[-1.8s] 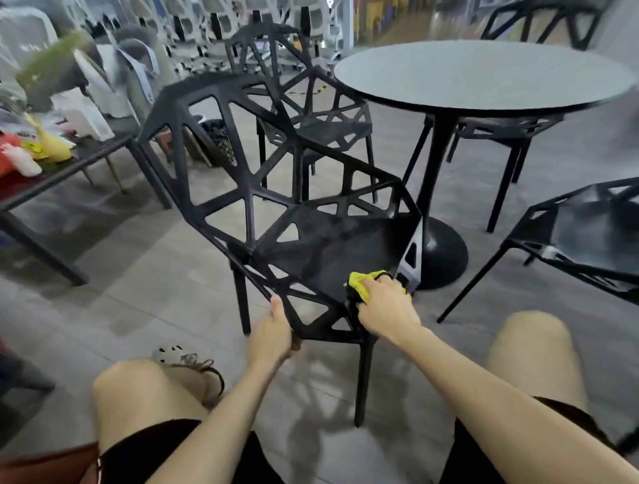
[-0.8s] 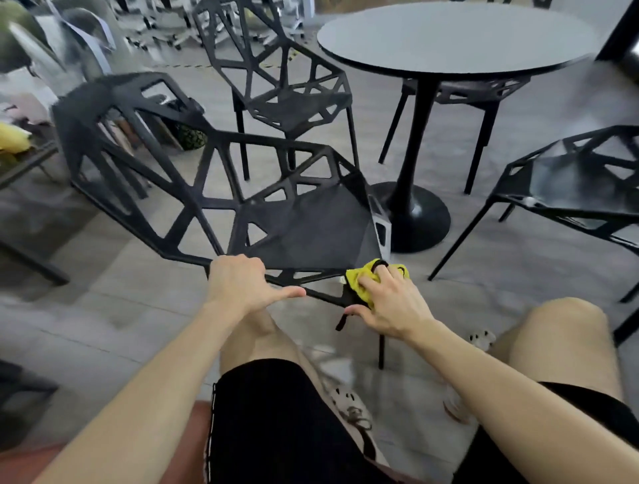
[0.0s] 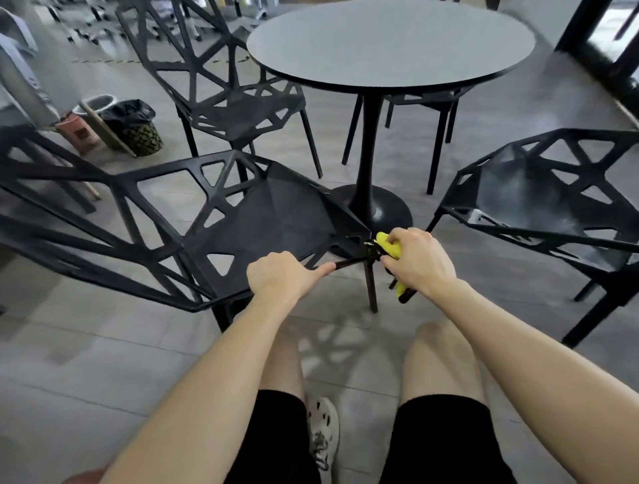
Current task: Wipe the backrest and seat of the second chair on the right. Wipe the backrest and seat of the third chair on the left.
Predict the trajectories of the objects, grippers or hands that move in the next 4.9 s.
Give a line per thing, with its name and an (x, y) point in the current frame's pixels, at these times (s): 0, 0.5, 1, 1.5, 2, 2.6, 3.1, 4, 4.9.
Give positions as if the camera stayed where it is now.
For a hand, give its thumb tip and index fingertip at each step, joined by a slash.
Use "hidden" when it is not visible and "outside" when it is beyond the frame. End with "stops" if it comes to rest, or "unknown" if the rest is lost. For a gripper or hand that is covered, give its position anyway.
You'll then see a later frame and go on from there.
yellow cloth with black trim: (390, 250) (416, 226) outside outside outside outside outside outside outside
black lattice chair: (210, 225) (225, 236) (377, 105) stops
left hand: (336, 264)/(290, 285) (337, 279)/(295, 293) outside outside outside outside outside outside outside
right hand: (387, 256)/(390, 244) (412, 231)/(415, 220) outside unknown

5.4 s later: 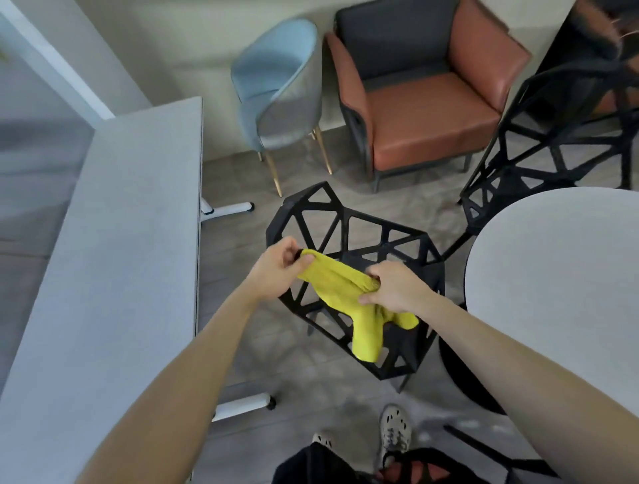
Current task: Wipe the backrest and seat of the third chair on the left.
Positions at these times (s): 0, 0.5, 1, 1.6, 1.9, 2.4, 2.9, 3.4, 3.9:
yellow cloth with black trim: (351, 297) (335, 260) (331, 250) (320, 194) (291, 203) (301, 197) (318, 187) (311, 196) (337, 195)
left hand: (313, 255)/(300, 261) (331, 258)/(323, 239) (267, 223)/(267, 225) (267, 221)/(279, 229) (262, 228)/(276, 234) (265, 220)/(275, 233) (263, 221)/(276, 233) (264, 221)/(272, 233) (289, 179)/(293, 195)
right hand: (355, 305)/(365, 287) (347, 228)/(342, 235) (347, 228)/(351, 232) (309, 196)/(314, 186) (281, 221)/(276, 209) (291, 201)/(296, 185) (312, 184)/(318, 178) (302, 202)/(308, 187) (341, 188)/(350, 184)

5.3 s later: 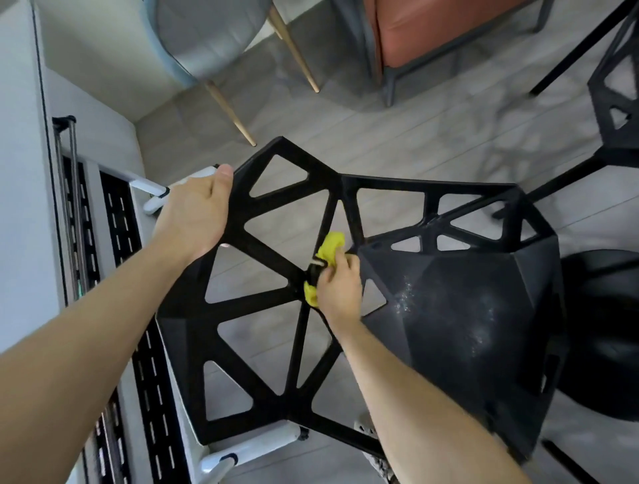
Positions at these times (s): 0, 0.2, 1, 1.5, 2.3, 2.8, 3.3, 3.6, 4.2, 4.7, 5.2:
yellow cloth with black trim: (323, 265) (351, 188) (331, 296) (296, 275) (266, 254) (255, 307) (266, 273) (198, 311) (293, 356) (193, 287) (197, 294)
left hand: (224, 164)/(218, 217) (224, 163)/(217, 213) (154, 318)/(168, 317) (144, 292)/(174, 316) (146, 291)/(174, 320) (149, 293)/(180, 299) (152, 284)/(188, 288) (154, 298)/(173, 300) (140, 305)/(182, 318) (195, 416)/(209, 402) (181, 391)/(172, 368)
right hand: (330, 264)/(332, 242) (359, 197)/(365, 178) (335, 296)/(332, 293) (292, 282)/(292, 268) (266, 283)/(257, 249) (274, 333)/(251, 308) (280, 273)/(271, 239) (229, 335)/(186, 317) (305, 340)/(279, 323) (221, 315)/(179, 291) (210, 325)/(178, 294)

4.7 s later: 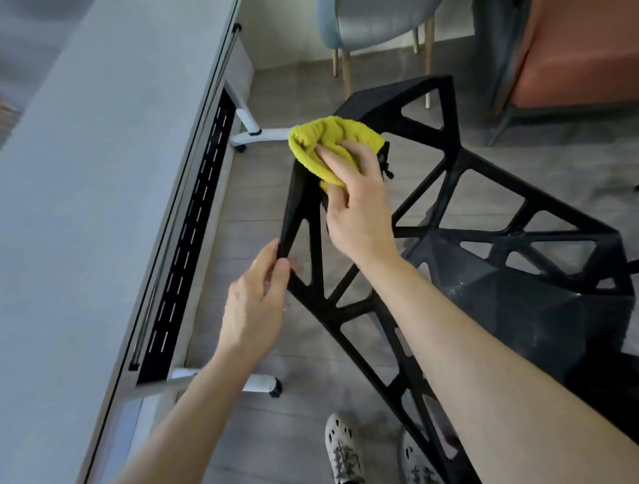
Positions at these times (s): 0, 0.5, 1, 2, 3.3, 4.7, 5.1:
yellow cloth with black trim: (334, 148) (324, 163) (325, 181) (249, 135) (251, 106) (288, 210) (314, 171)
left hand: (281, 252)/(302, 244) (267, 237)/(276, 211) (234, 175)/(246, 176) (264, 235)/(279, 232) (262, 235)/(274, 227) (262, 236)/(277, 241) (263, 232)/(278, 238)
right hand: (339, 185)/(322, 146) (318, 196)/(310, 155) (322, 169)/(324, 158) (249, 166)/(232, 137) (273, 111)/(241, 88) (291, 209)/(274, 194) (322, 185)/(313, 165)

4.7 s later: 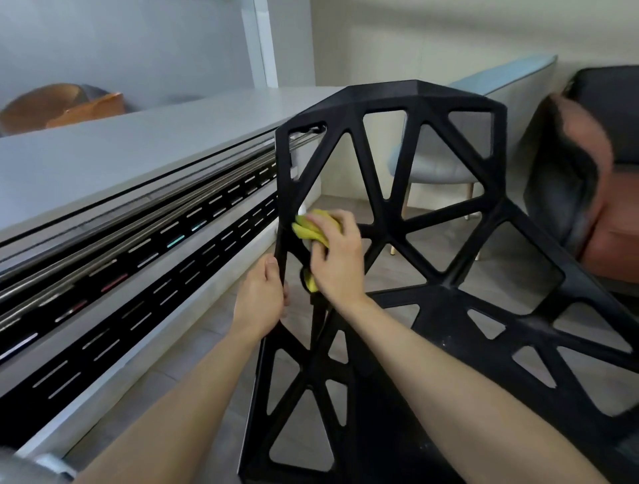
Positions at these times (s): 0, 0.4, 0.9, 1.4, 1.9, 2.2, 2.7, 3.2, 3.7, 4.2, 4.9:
yellow cloth with black trim: (316, 239) (359, 220) (386, 227) (433, 277) (395, 266) (392, 280) (453, 294) (521, 319) (574, 253) (515, 245) (553, 281)
left hand: (271, 260)/(285, 277) (274, 255)/(288, 274) (271, 255)/(287, 266) (280, 248)/(289, 258) (322, 257)/(323, 247) (383, 264)/(394, 241) (448, 288)/(455, 270) (503, 304)/(490, 295) (473, 234)/(463, 195) (459, 238)/(456, 200) (465, 241)/(458, 203)
right hand: (319, 240)/(307, 213) (363, 238)/(360, 213) (405, 245)/(387, 226) (450, 279)/(441, 274) (412, 253)/(406, 223) (411, 262)/(405, 248) (492, 257)/(520, 250) (538, 286)/(550, 301) (517, 258)/(560, 244) (505, 218)/(529, 231) (559, 266)/(585, 281)

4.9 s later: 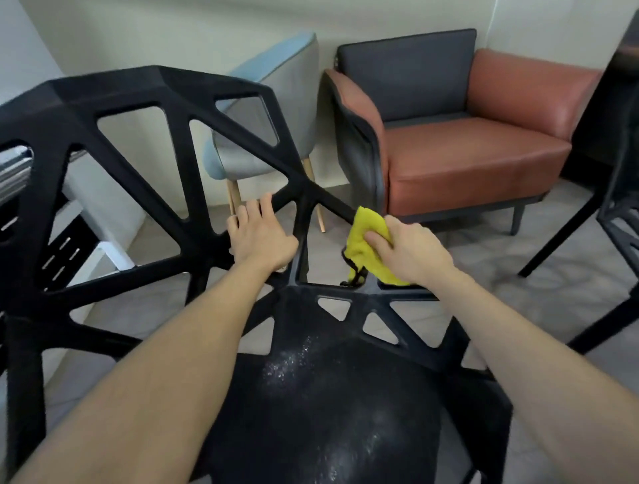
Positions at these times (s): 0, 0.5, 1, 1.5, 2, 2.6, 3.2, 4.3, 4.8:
yellow cloth with black trim: (371, 250) (457, 310) (463, 347) (493, 360) (438, 296) (408, 287) (358, 286) (333, 289) (355, 275)
left hand: (292, 237)/(271, 199) (361, 261)/(373, 213) (368, 270)/(371, 221) (361, 269)/(374, 219) (323, 280)/(340, 242) (305, 299)/(333, 276) (315, 297)/(321, 284) (234, 303)/(255, 260) (241, 304)/(256, 262)
right hand: (370, 234)/(392, 240) (452, 291)/(462, 306) (473, 324)/(478, 340) (506, 342)/(498, 346) (436, 320)/(428, 283) (389, 314)/(377, 290) (341, 316)/(330, 286) (325, 303)/(322, 290) (344, 273)/(333, 254)

